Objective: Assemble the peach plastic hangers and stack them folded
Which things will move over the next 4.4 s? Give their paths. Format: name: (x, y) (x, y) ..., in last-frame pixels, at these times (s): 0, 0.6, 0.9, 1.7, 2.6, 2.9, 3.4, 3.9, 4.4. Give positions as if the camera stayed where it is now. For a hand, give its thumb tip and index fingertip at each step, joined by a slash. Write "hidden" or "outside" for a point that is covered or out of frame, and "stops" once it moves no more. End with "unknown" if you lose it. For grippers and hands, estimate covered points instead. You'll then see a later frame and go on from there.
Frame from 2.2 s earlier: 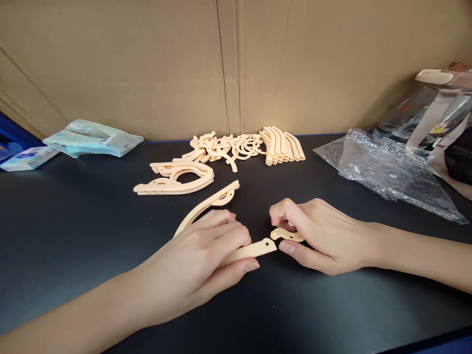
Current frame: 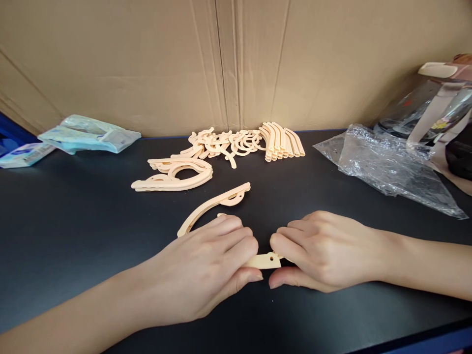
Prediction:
peach folding plastic hanger: (214, 224) (218, 229) (223, 231) (211, 224) (212, 223) (213, 226) (215, 228) (229, 264) (221, 257)
peach hanger end piece with loop: (283, 257) hidden hidden (289, 245) (288, 247) (301, 237) (319, 223) (336, 210) (313, 207)
left hand: (255, 269)/(239, 278) (260, 276)/(244, 284) (272, 288)/(261, 297) (257, 267)/(246, 275) (261, 266)/(252, 275) (261, 266)/(256, 276) (266, 273)/(257, 284) (236, 224)/(248, 218) (219, 205)/(238, 202)
right hand: (266, 281)/(287, 258) (273, 292)/(264, 255) (273, 295)/(273, 272) (267, 271)/(270, 242) (267, 267)/(263, 241) (271, 273)/(267, 248) (277, 274)/(273, 256) (279, 264)/(288, 259) (279, 259)/(275, 250)

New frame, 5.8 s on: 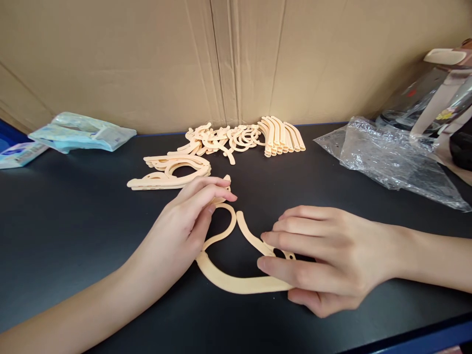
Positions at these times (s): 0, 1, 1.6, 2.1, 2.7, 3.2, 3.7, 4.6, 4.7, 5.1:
peach folding plastic hanger: (225, 261) (236, 240) (267, 225) (266, 224) (252, 224) (200, 173) (173, 165) (176, 167) stops
peach hanger end piece with loop: (264, 246) (266, 214) (263, 190) (256, 191) hidden hidden hidden hidden hidden hidden
left hand: (216, 201)/(233, 203) (219, 205)/(245, 208) (236, 222)/(251, 212) (246, 234)/(250, 206) (253, 258)/(247, 192) (208, 199)/(197, 143) (168, 170)/(167, 136) (168, 181)/(167, 138) stops
right hand: (287, 286)/(263, 265) (282, 221)/(265, 214) (280, 206)/(276, 204) (276, 231)/(271, 204) (274, 250)/(258, 198) (278, 240)/(264, 187) (276, 233)/(262, 196) (276, 232)/(262, 201) stops

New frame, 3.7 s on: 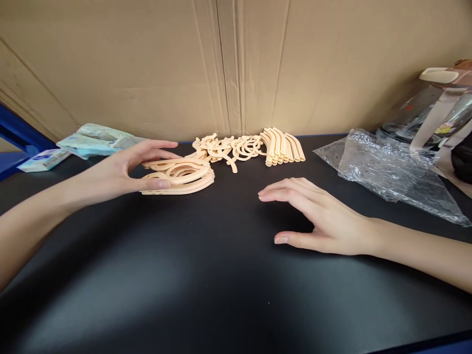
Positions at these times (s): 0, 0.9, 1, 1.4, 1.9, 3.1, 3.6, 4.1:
left hand: (177, 178)/(177, 146) (176, 187)/(177, 147) (175, 187)/(175, 149) (176, 186)/(176, 150) (177, 185)/(176, 150) (183, 191)/(181, 149) stops

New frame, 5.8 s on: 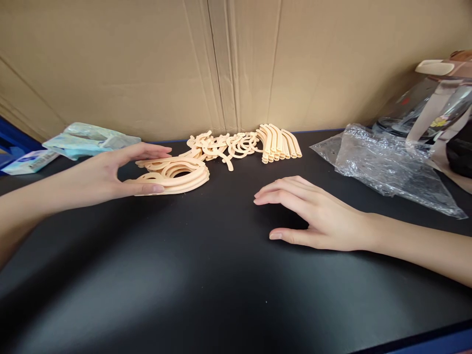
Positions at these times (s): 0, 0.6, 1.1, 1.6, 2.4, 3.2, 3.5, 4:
left hand: (167, 184)/(168, 153) (170, 185)/(170, 155) (164, 191)/(163, 151) (159, 191)/(158, 150) (161, 191)/(159, 153) (161, 189)/(159, 150) (173, 175)/(168, 142) (227, 243)/(245, 216)

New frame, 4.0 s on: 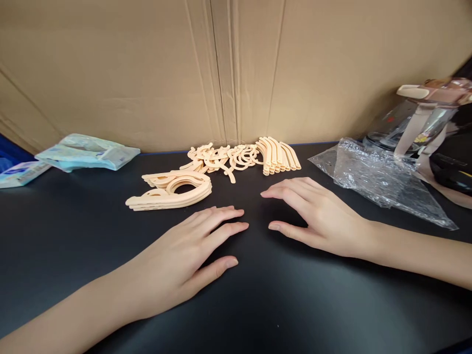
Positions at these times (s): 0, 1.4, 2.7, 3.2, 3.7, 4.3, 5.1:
curved peach hanger arm: (229, 171) (259, 202) (248, 234) (249, 234) (249, 233) (250, 234) (257, 227)
curved peach hanger arm: hidden (230, 162) hidden (224, 161) (222, 172) (227, 133) (249, 230)
left hand: (234, 260)/(251, 230) (229, 250)/(245, 220) (231, 252)/(242, 226) (231, 251)/(244, 227) (231, 251)/(243, 228) (231, 252)/(243, 229) (226, 237)/(240, 216)
right hand: (270, 222)/(262, 198) (260, 203)/(274, 207) (222, 151)/(225, 157) (217, 147)/(221, 151) (226, 166)/(231, 170) (226, 129)/(231, 136) (261, 230)/(263, 231)

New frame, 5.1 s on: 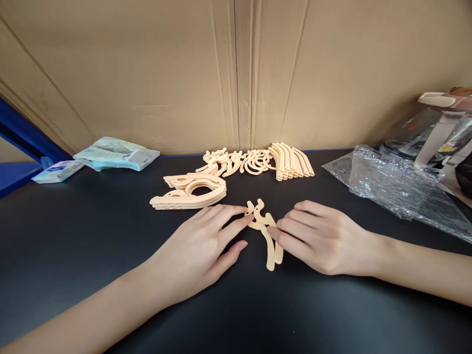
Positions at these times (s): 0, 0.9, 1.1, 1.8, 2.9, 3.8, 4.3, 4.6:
right hand: (278, 234)/(278, 235) (269, 186)/(264, 184) (256, 169)/(255, 166) (242, 162)/(241, 168) (241, 163)/(242, 169) (246, 181)/(236, 180) (248, 181)/(234, 177) (260, 157)/(256, 156)

